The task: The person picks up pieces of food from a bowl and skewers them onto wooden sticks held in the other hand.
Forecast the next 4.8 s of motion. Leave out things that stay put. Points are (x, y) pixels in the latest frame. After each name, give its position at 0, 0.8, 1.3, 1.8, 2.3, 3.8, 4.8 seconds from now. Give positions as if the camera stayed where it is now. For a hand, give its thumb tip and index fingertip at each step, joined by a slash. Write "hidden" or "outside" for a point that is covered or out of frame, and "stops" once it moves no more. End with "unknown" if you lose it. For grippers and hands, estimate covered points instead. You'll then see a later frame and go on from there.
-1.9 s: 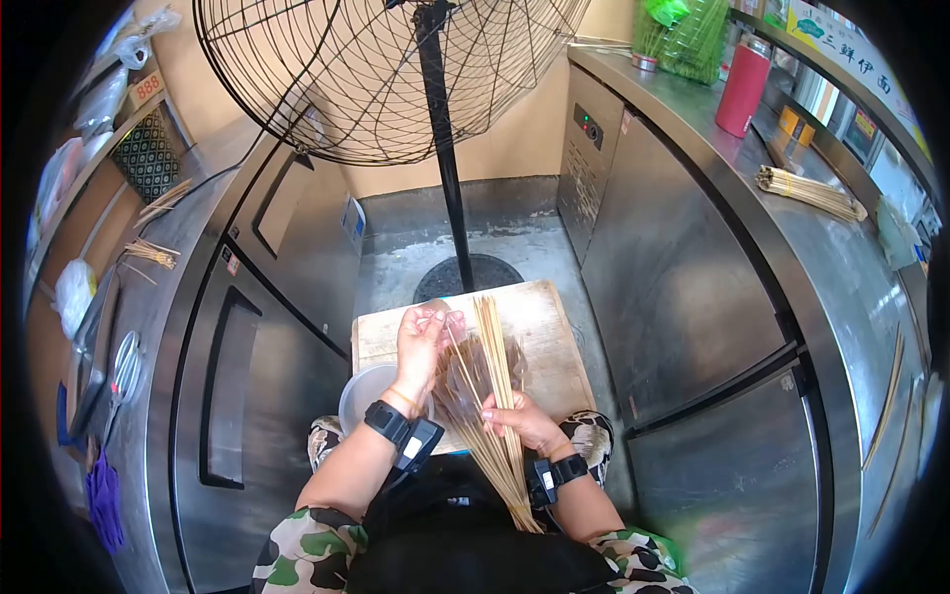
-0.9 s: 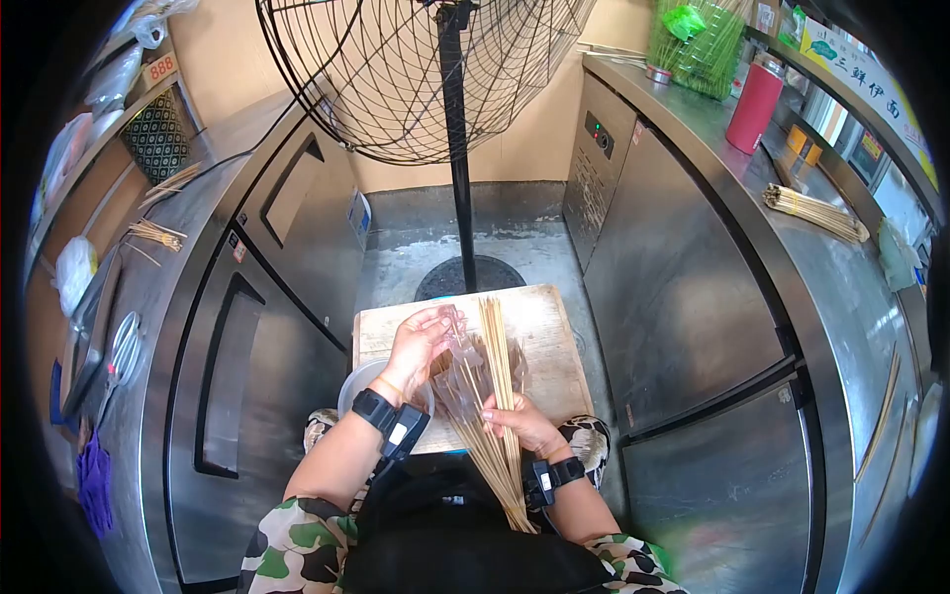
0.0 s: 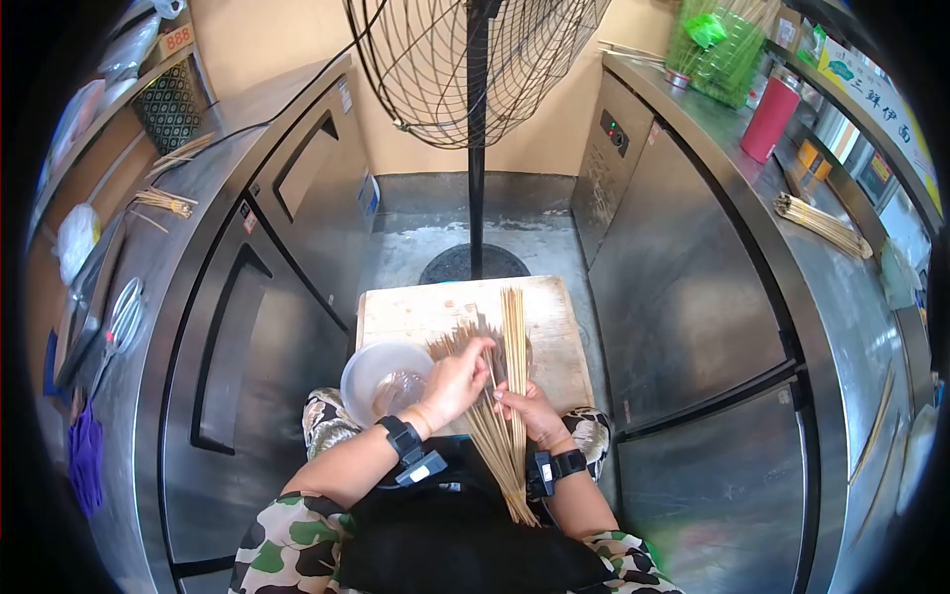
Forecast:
thin translucent food slice: hidden hidden (386, 366) (391, 360) (454, 288) (471, 302) (467, 298)
left hand: (483, 370)/(485, 340) (416, 413)/(416, 397) (387, 353)/(389, 350) (391, 347)/(393, 336) (456, 285)/(456, 265) (461, 290)/(464, 290) (460, 293)/(463, 285)

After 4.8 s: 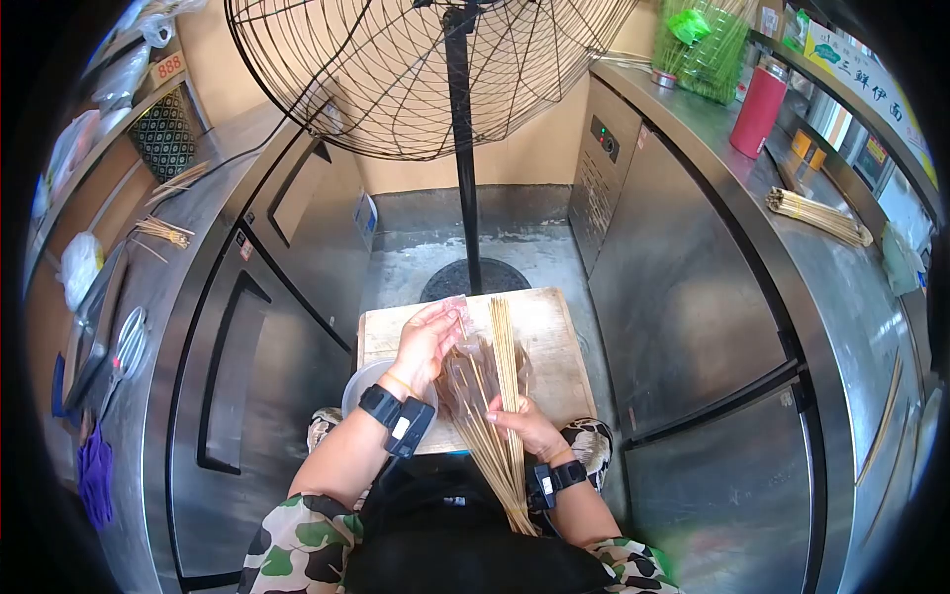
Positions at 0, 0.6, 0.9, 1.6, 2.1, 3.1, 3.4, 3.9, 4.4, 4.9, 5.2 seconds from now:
thin translucent food slice: (459, 316) (473, 334) (481, 357) hidden hidden hidden hidden hidden hidden hidden hidden
thin translucent food slice: hidden hidden hidden hidden (392, 408) (448, 313) (457, 296) (470, 317) (470, 323) (472, 315) (468, 307)
left hand: (452, 312)/(455, 303) (473, 354)/(456, 327) (479, 393)/(486, 366) (398, 414)/(396, 408) (392, 397)/(397, 398) (444, 316)/(450, 300) (458, 298)/(464, 283) (469, 318)/(473, 313) (466, 306)/(469, 297) (459, 305)/(464, 299) (465, 310)/(468, 293)
right hand: (489, 416)/(492, 414) (493, 409)/(496, 408) (494, 409)/(496, 408) (507, 397)/(503, 396) (501, 398)/(499, 398) (495, 409)/(495, 407) stops

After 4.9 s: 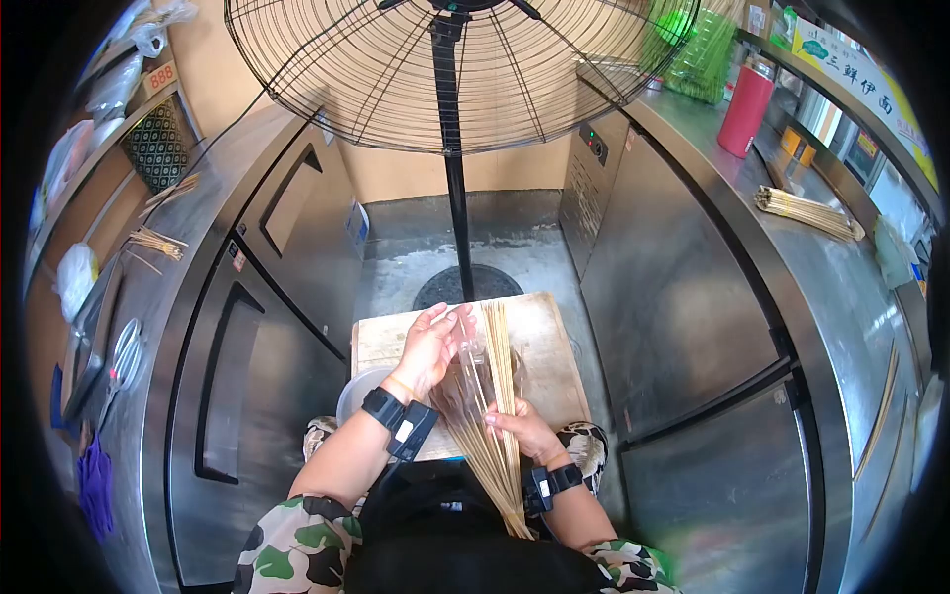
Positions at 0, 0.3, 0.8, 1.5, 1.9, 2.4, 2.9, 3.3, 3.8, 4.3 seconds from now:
bundle of bamboo skewers: (505, 399) (503, 399) (507, 399) (505, 412) (497, 415) (496, 426) (497, 425) (492, 419) (489, 413) (493, 404)
thin translucent food slice: (463, 322) (459, 315) (474, 346) hidden hidden hidden hidden hidden hidden hidden
left hand: (450, 312)/(454, 307) (456, 318)/(459, 300) (466, 348)/(449, 321) (461, 426)/(473, 407) (462, 448)/(476, 421) (406, 445)/(423, 434) (393, 412)/(390, 405) (373, 392)/(374, 389) (347, 368)/(351, 367) (393, 416)/(393, 405)
right hand: (488, 416)/(488, 413) (488, 416)/(487, 413) (490, 414)/(490, 410) (487, 414)/(488, 412) (486, 421)/(487, 420) (487, 427)/(488, 432) (487, 427)/(488, 433) (490, 421)/(484, 423) (478, 399)/(477, 399) (474, 399)/(478, 396)

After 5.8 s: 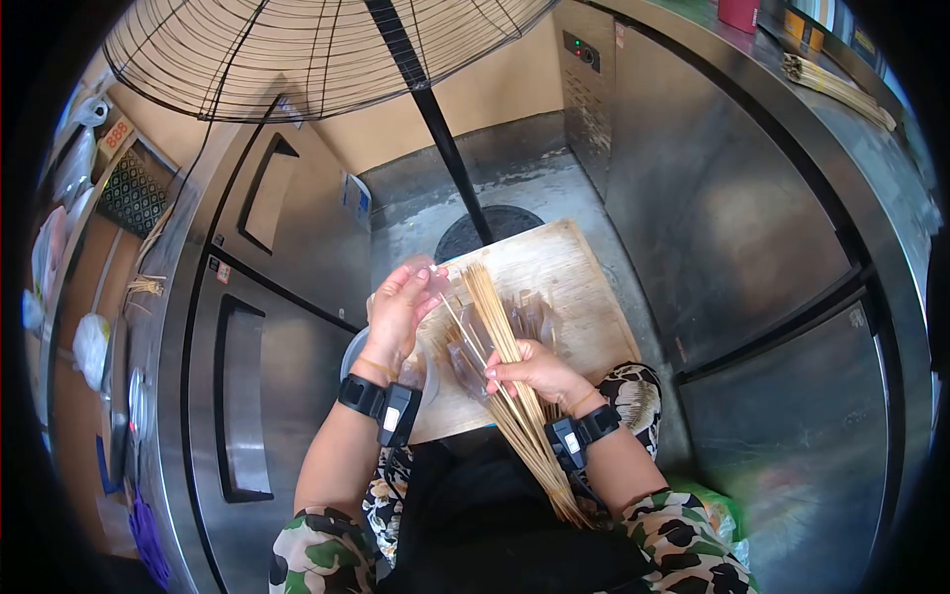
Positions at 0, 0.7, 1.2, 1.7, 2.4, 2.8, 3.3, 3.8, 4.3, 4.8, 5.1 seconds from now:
thin translucent food slice: (435, 282) (446, 305) (457, 325) (446, 315) (462, 329) hidden hidden hidden hidden hidden hidden
left hand: (423, 273)/(430, 266) (436, 292)/(438, 285) (441, 317)/(447, 310) (431, 301)/(436, 289) (466, 350)/(457, 327) (408, 353)/(405, 341) (425, 385)/(426, 379) (401, 381)/(403, 364) (403, 391)/(405, 383) (387, 367)/(391, 365) (374, 353)/(373, 349)
right hand: (490, 371)/(489, 370) (484, 373)/(485, 373) (482, 374)/(484, 373) (481, 378)/(482, 376) (486, 369)/(488, 366) (495, 364)/(499, 354) (499, 354)/(496, 352) stops

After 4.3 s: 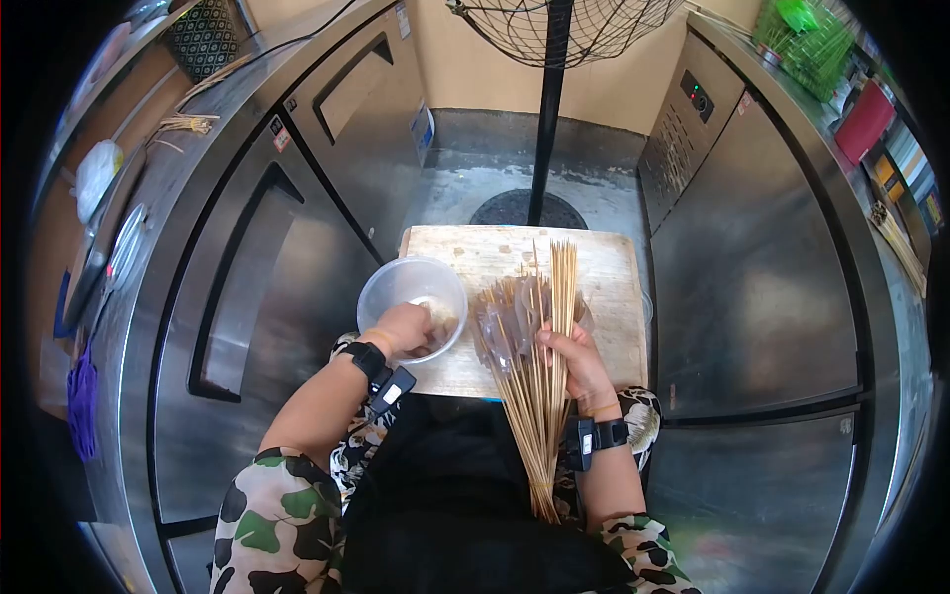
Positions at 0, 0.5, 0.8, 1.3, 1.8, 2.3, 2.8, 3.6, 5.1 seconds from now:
thin translucent food slice: hidden (423, 311) (423, 303) (436, 304) (467, 261) (498, 230) (524, 247) (522, 268) hidden
left hand: (420, 335)/(423, 327) (417, 305)/(421, 305) (412, 286)/(413, 282) (429, 290)/(433, 288) (463, 237)/(478, 233) (489, 202)/(499, 195) (524, 238)/(531, 230) (513, 242)/(529, 240) (439, 342)/(447, 332)

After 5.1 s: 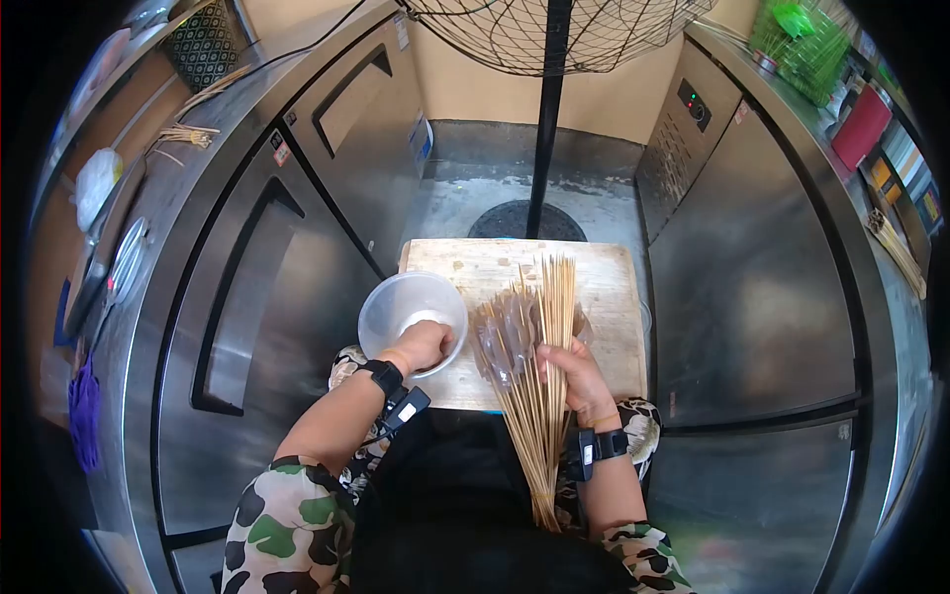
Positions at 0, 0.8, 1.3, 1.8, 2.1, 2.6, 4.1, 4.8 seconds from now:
thin translucent food slice: hidden (427, 291) (497, 237) (510, 251) (499, 248) (515, 273) (520, 295) hidden
left hand: (440, 356)/(448, 346) (425, 280)/(431, 274) (504, 236)/(507, 225) (510, 254)/(514, 253) (500, 243)/(496, 244) (511, 263)/(513, 257) (519, 337)/(513, 320) (499, 321)/(499, 336)
right hand: (543, 348)/(543, 349) (537, 354)/(536, 355) (531, 361)/(532, 362) (529, 360)/(529, 361) (527, 361)/(528, 362) (530, 363)/(530, 363) (529, 357)/(531, 358) (535, 356)/(540, 353)

